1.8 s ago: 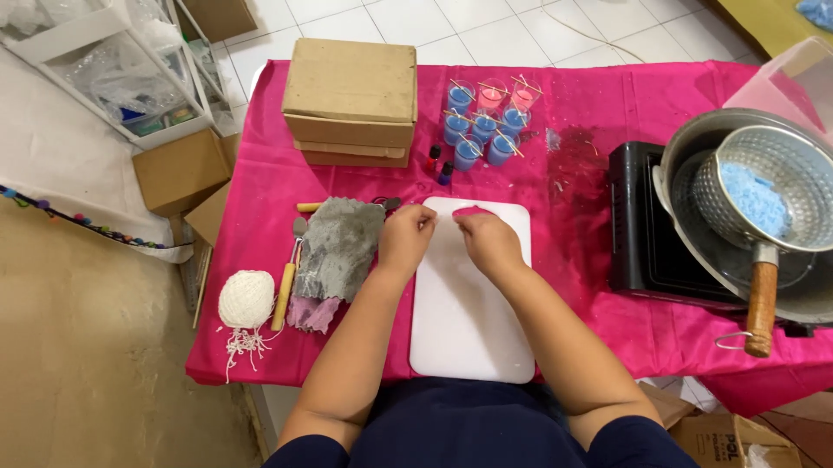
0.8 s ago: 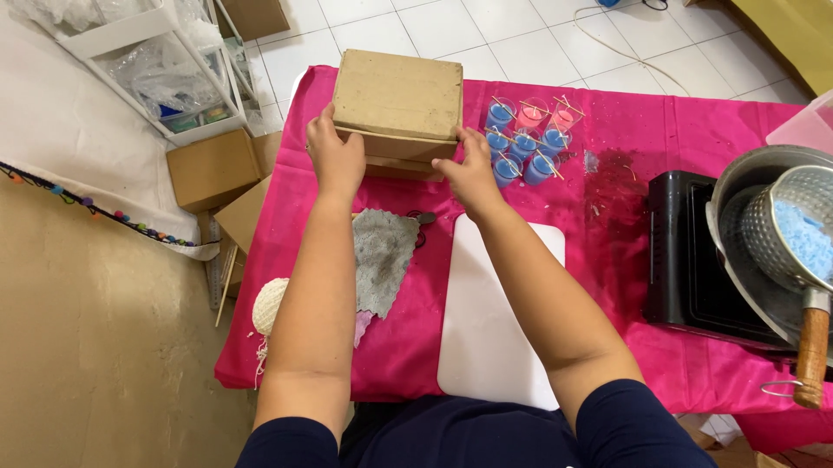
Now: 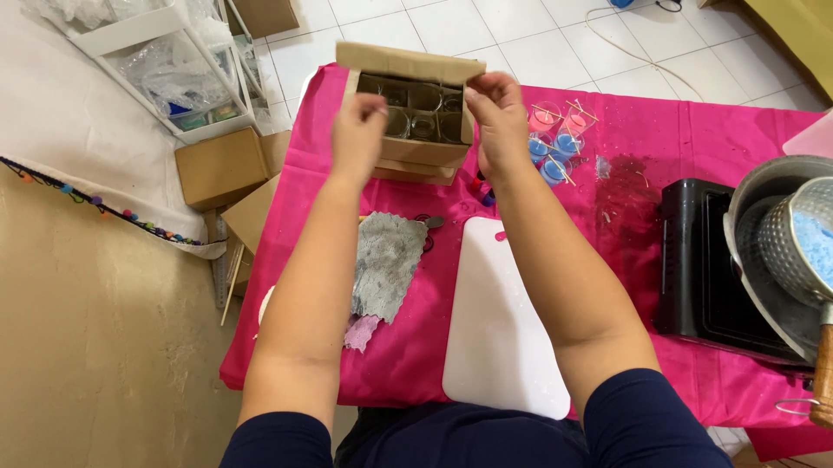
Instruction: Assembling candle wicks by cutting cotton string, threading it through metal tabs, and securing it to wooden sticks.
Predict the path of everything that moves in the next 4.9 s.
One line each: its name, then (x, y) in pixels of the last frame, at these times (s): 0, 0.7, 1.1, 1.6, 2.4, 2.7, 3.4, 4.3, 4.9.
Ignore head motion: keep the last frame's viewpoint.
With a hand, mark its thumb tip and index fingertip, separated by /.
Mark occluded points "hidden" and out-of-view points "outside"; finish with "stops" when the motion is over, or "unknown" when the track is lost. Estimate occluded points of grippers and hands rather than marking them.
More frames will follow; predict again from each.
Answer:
small clear glass: (450, 126) hidden hidden (456, 117) (498, 246) (491, 252) stops
gray rag: (387, 265) (387, 265) (387, 265) (387, 265) (387, 265) (387, 265) (387, 265) (410, 278) (422, 283)
left hand: (381, 111)/(385, 102) (438, 139)/(445, 128) (436, 136)/(443, 113) (451, 140)/(440, 103) (502, 265)/(490, 228) (493, 269)/(483, 236) (467, 290)/(461, 248) (369, 301)/(385, 270) (407, 331)/(412, 303)
right hand: (468, 94)/(484, 81) (446, 136)/(448, 134) (453, 131)/(458, 132) (463, 134)/(460, 133) (502, 263)/(515, 237) (494, 268)/(506, 244) (521, 266)/(542, 237) (455, 291)/(461, 261) (432, 316)/(443, 273)

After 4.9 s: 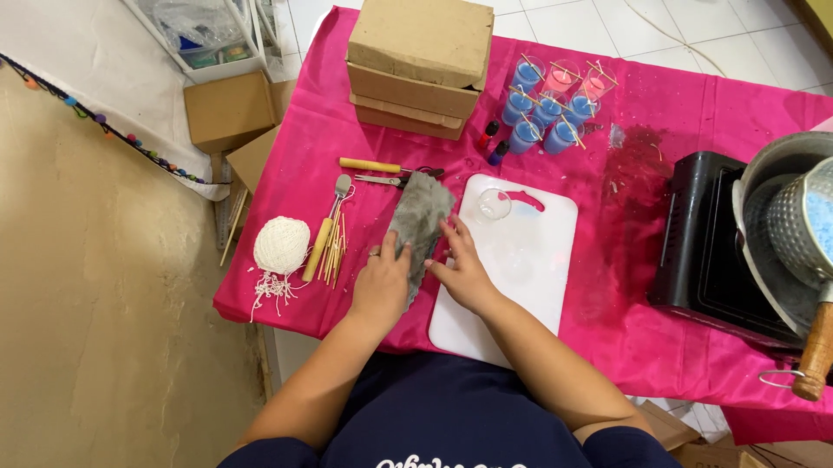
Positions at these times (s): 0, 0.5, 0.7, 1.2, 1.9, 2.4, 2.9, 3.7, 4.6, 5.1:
gray rag: (418, 227) (418, 229) (416, 233) (401, 251) stops
thin wooden stick: hidden hidden hidden hidden hidden hidden (409, 207) (491, 207) (497, 202) (497, 202)
left hand: (399, 275)/(407, 248) (402, 277)/(403, 253) (396, 281)/(398, 255) (332, 247)/(327, 237) (338, 242)/(327, 233) (344, 246)/(327, 235) (388, 205)/(387, 203) (471, 201)/(472, 195) (464, 195)/(459, 179) (325, 244)/(295, 214)
right hand: (425, 262)/(440, 222) (408, 274)/(400, 245) (402, 282)/(401, 247) (348, 225)/(340, 222) (342, 223)/(343, 219) (351, 232)/(356, 224) (426, 213)/(424, 204) (514, 216)/(518, 209) (535, 202)/(549, 193) (342, 249)/(334, 218)

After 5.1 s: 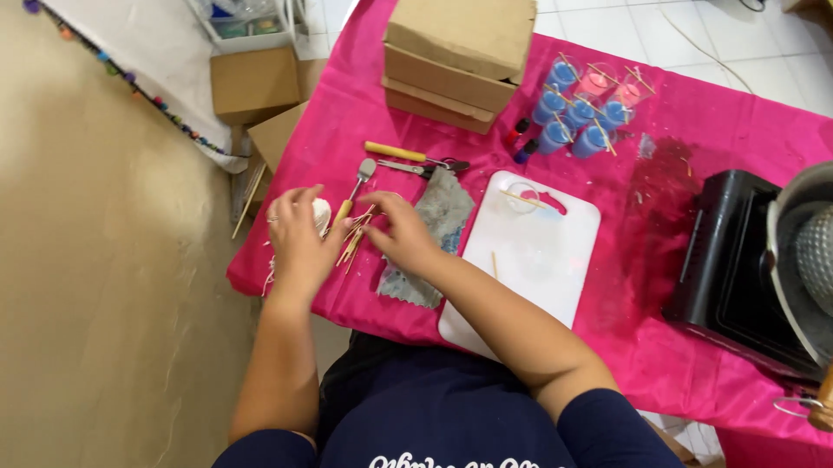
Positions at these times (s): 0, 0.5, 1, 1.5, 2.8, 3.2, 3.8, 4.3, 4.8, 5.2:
ball of white cotton string: (314, 216) (305, 215) (289, 196) (341, 195) (447, 262) stops
scissors with black and pink handles: (418, 170) (418, 170) (418, 170) (418, 170) (418, 170) (393, 162) (397, 160) (444, 171) (535, 271) (565, 294)
wooden-handled round-tip spatula: (345, 209) (340, 219) (365, 217) (384, 205) stops
wooden-handled pointed palette knife: (415, 156) (415, 156) (415, 156) (415, 156) (415, 156) (413, 152) (408, 141) (426, 131) stops
left hand: (347, 222)/(320, 189) (314, 234)/(278, 201) (291, 216)/(250, 183) (367, 236)/(294, 162) (403, 178)/(401, 168) (385, 166)/(390, 157) (389, 161)/(387, 158) (437, 180)/(435, 146) (517, 286)/(523, 277) (528, 308)/(532, 300)
right hand: (362, 229)/(358, 197) (345, 240)/(326, 202) (376, 228)/(351, 201) (426, 252)/(410, 260) (432, 192)/(436, 192) (407, 170)/(401, 167) (410, 169)/(408, 162) (441, 158)/(445, 148) (513, 264)/(516, 248) (533, 285)/(535, 273)

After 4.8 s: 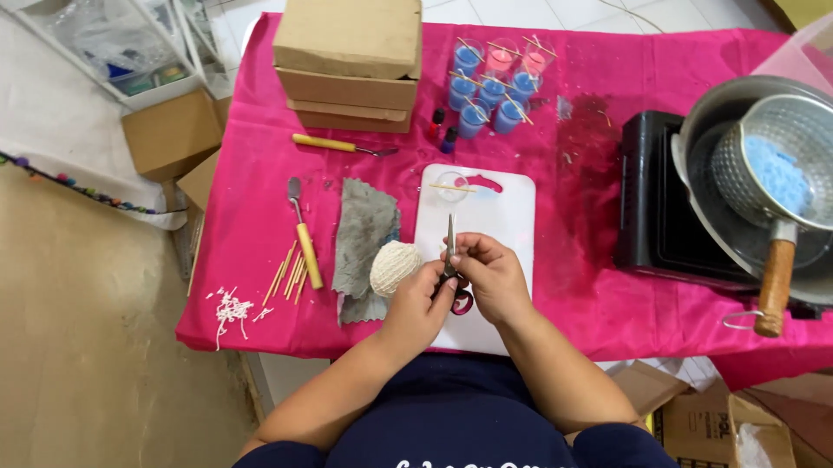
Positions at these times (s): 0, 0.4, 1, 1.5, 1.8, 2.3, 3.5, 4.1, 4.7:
scissors with black and pink handles: (452, 264) (486, 279) (497, 299) (500, 260) (523, 239) (526, 247) stops
left hand: (457, 279)/(460, 270) (474, 298)/(476, 289) (478, 304)/(487, 294) (470, 279)/(463, 255) (432, 266)/(432, 250) (414, 271)/(416, 253) (517, 334)/(521, 333) (452, 266)/(461, 263) (475, 306)/(477, 281)
right hand: (448, 260)/(448, 243) (475, 274)/(474, 261) (566, 252)/(564, 242) (490, 272)/(488, 253) (517, 245)/(512, 234) (498, 272)/(502, 270) outside (451, 314)/(460, 291) (489, 288)/(491, 262)

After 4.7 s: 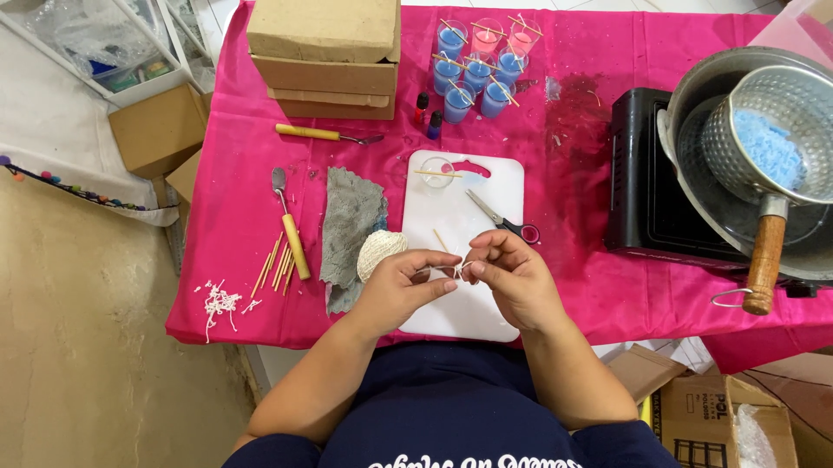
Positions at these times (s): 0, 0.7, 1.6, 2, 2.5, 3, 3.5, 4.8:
thin wooden stick: (439, 174) (439, 174) (439, 174) (439, 174) (439, 174) (439, 174) (439, 174) (416, 257)
left hand: (457, 286)/(459, 260) (441, 287)/(443, 267) (357, 227)/(351, 215) (390, 248)/(390, 231) (296, 205)/(297, 191) (414, 243)/(421, 225) (434, 261)/(433, 265) (421, 262)/(425, 262)
right hand: (471, 267)/(473, 242) (476, 262)/(463, 242) (646, 275)/(645, 254) (481, 283)/(470, 280) (639, 279)/(633, 273) (488, 270)/(494, 263) (448, 249)/(452, 246) (426, 270)/(427, 259)

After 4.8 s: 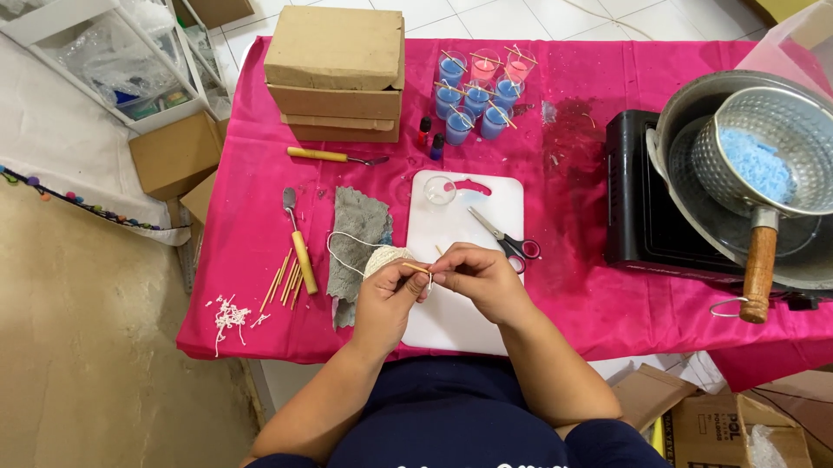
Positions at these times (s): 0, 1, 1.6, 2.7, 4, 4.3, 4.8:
thin wooden stick: (420, 268) (425, 276) (426, 274) (431, 288) (442, 292) (443, 280) (444, 283)
left hand: (425, 272)/(430, 272) (440, 295)/(437, 280) (434, 288)/(435, 276) (425, 287)/(425, 284) (446, 296)/(445, 295) (446, 298)/(449, 294) (434, 283)/(434, 283)
right hand: (430, 280)/(432, 269) (444, 277)/(441, 277) (446, 273)/(441, 275) (444, 283)/(440, 289) (466, 290)/(458, 296) (469, 276)/(459, 283) (461, 272)/(448, 284)

